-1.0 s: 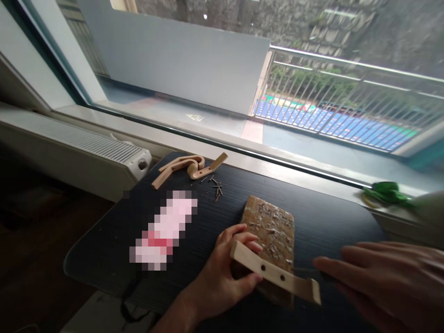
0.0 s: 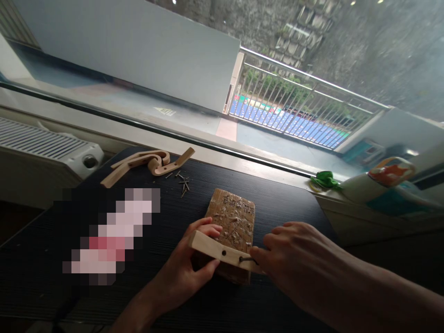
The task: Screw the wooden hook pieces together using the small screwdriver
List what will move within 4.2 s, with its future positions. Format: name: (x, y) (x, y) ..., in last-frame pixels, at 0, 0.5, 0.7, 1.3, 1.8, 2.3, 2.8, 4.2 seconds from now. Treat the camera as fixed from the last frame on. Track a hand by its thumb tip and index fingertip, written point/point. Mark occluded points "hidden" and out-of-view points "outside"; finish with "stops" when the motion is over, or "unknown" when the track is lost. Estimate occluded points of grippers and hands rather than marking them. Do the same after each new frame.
brown tape-wrapped block: (230, 229) (230, 229) (230, 230) (231, 232) (229, 231) (227, 235) (265, 287) (257, 276)
curved wooden hook: (232, 256) (232, 256) (232, 256) (232, 256) (225, 248) (193, 239) (242, 240) (241, 234)
small black-handled screwdriver: (255, 259) (250, 259) (254, 259) (254, 256) (267, 221) (263, 230) (273, 237) (275, 243)
left hand: (214, 257)/(219, 235) (215, 257)/(217, 242) (215, 257)/(217, 244) (215, 259)/(217, 245) (206, 261)/(196, 233) (212, 250)/(185, 217) (232, 257)/(237, 237) (223, 258)/(228, 232)
right hand: (278, 274)/(269, 277) (264, 264)/(264, 274) (263, 264)/(267, 270) (255, 258)/(260, 267) (280, 226)/(265, 218) (269, 232)/(261, 227) (285, 243)/(268, 236) (284, 260)/(279, 244)

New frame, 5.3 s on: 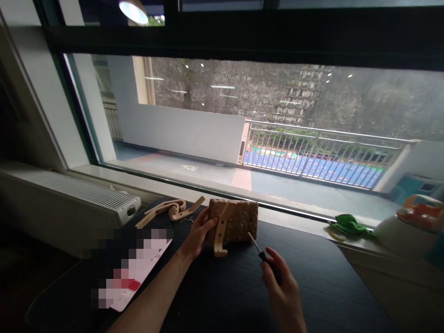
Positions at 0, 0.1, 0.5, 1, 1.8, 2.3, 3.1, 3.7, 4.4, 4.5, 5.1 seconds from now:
brown tape-wrapped block: (233, 220) (237, 228) (237, 230) (228, 221) (227, 213) (228, 216) (231, 223) (221, 214) stops
curved wooden hook: (221, 228) (223, 242) (226, 246) (219, 234) (222, 236) (225, 238) (226, 237) (219, 233) stops
small black-handled screwdriver: (262, 255) (248, 260) (239, 269) (227, 250) (235, 254) (231, 252) (241, 253) (240, 249) (236, 253) (236, 253) (230, 251)
left hand: (218, 221)/(215, 210) (221, 230)/(218, 213) (220, 243)/(224, 233) (213, 233)/(215, 225) (216, 236)/(214, 231) (219, 239)/(216, 234) (222, 241)/(222, 232) (213, 234)/(211, 226) stops
right hand: (267, 261)/(268, 249) (251, 266)/(250, 253) (244, 277)/(236, 262) (236, 258)/(227, 253) (233, 255)/(229, 248) (239, 262)/(229, 250) (231, 265)/(233, 251) (245, 256)/(238, 244) (242, 260)/(235, 248) (241, 261)/(235, 248) (244, 263)/(231, 250)

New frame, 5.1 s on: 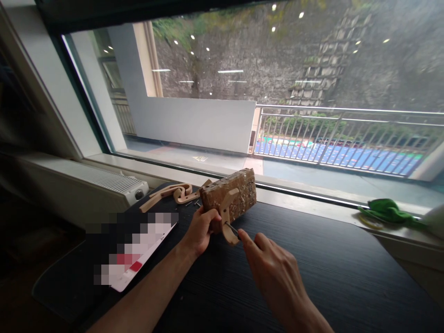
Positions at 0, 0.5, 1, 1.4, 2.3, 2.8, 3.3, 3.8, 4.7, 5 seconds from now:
brown tape-wrapped block: (229, 196) (229, 194) (230, 194) (230, 196) (227, 192) stops
right hand: (255, 248)/(240, 233) (246, 246)/(244, 228) (246, 245)/(239, 232) (251, 246)/(249, 226) (246, 240)/(245, 232) (248, 247)/(240, 231) (249, 245)/(246, 225) (245, 240)/(240, 232) (245, 241)/(240, 231) (247, 243)/(243, 227)

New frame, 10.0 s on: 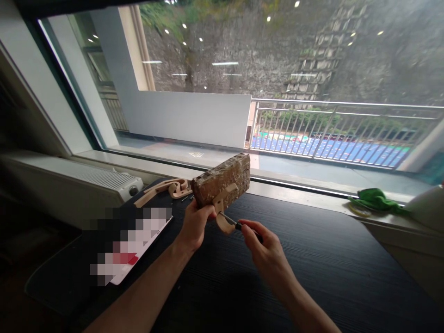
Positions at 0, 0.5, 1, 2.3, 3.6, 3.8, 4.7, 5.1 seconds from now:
brown tape-wrapped block: (222, 183) (224, 188) (221, 187) (221, 188) (225, 191) (212, 184) (247, 215) (260, 212)
curved wooden hook: (219, 208) (220, 210) (218, 205) (218, 208) (222, 210) (207, 197) (221, 197) (237, 191)
small black-handled screwdriver: (238, 226) (235, 228) (236, 225) (234, 227) (244, 231) (254, 216) (287, 215) (300, 215)
left hand: (215, 211)/(211, 208) (216, 214)/(213, 210) (214, 212)/(210, 207) (215, 213)/(212, 208) (215, 214)/(213, 208) (206, 206)/(207, 199) (213, 195)/(220, 196) (220, 196)/(226, 188)
right hand: (244, 225)/(238, 224) (242, 237)/(234, 226) (243, 234)/(240, 219) (243, 237)/(234, 225) (249, 228)/(250, 248) (257, 218)/(252, 227) (271, 210)/(271, 221) (282, 206)/(273, 211)

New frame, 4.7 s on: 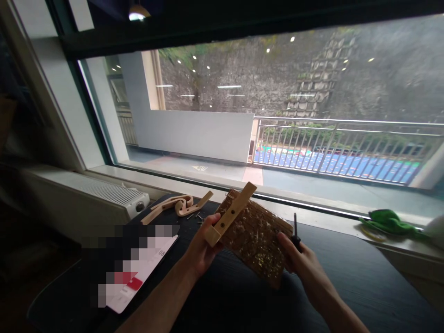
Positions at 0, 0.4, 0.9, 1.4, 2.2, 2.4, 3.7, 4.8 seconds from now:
brown tape-wrapped block: (254, 237) (267, 235) (265, 237) (259, 262) (258, 302) (258, 304) (254, 292) (257, 301)
curved wooden hook: (228, 217) (244, 212) (238, 214) (236, 226) (246, 247) (247, 248) (237, 250) (244, 248)
small black-handled screwdriver: (296, 239) (309, 239) (305, 240) (317, 237) (292, 245) (292, 243) hidden (235, 232)
left hand: (220, 215)/(226, 216) (228, 217)/(232, 207) (240, 230)/(235, 213) (235, 234)/(235, 222) (241, 260)/(239, 236) (241, 261)/(240, 238) (235, 257)/(235, 247) (235, 256)/(237, 245)
right hand: (279, 233)/(279, 244) (290, 228)/(281, 233) (289, 231)/(280, 234) (299, 229)/(297, 238) (274, 247)/(272, 241) (274, 242)/(272, 237) (245, 237)/(250, 246) (235, 224)/(243, 229)

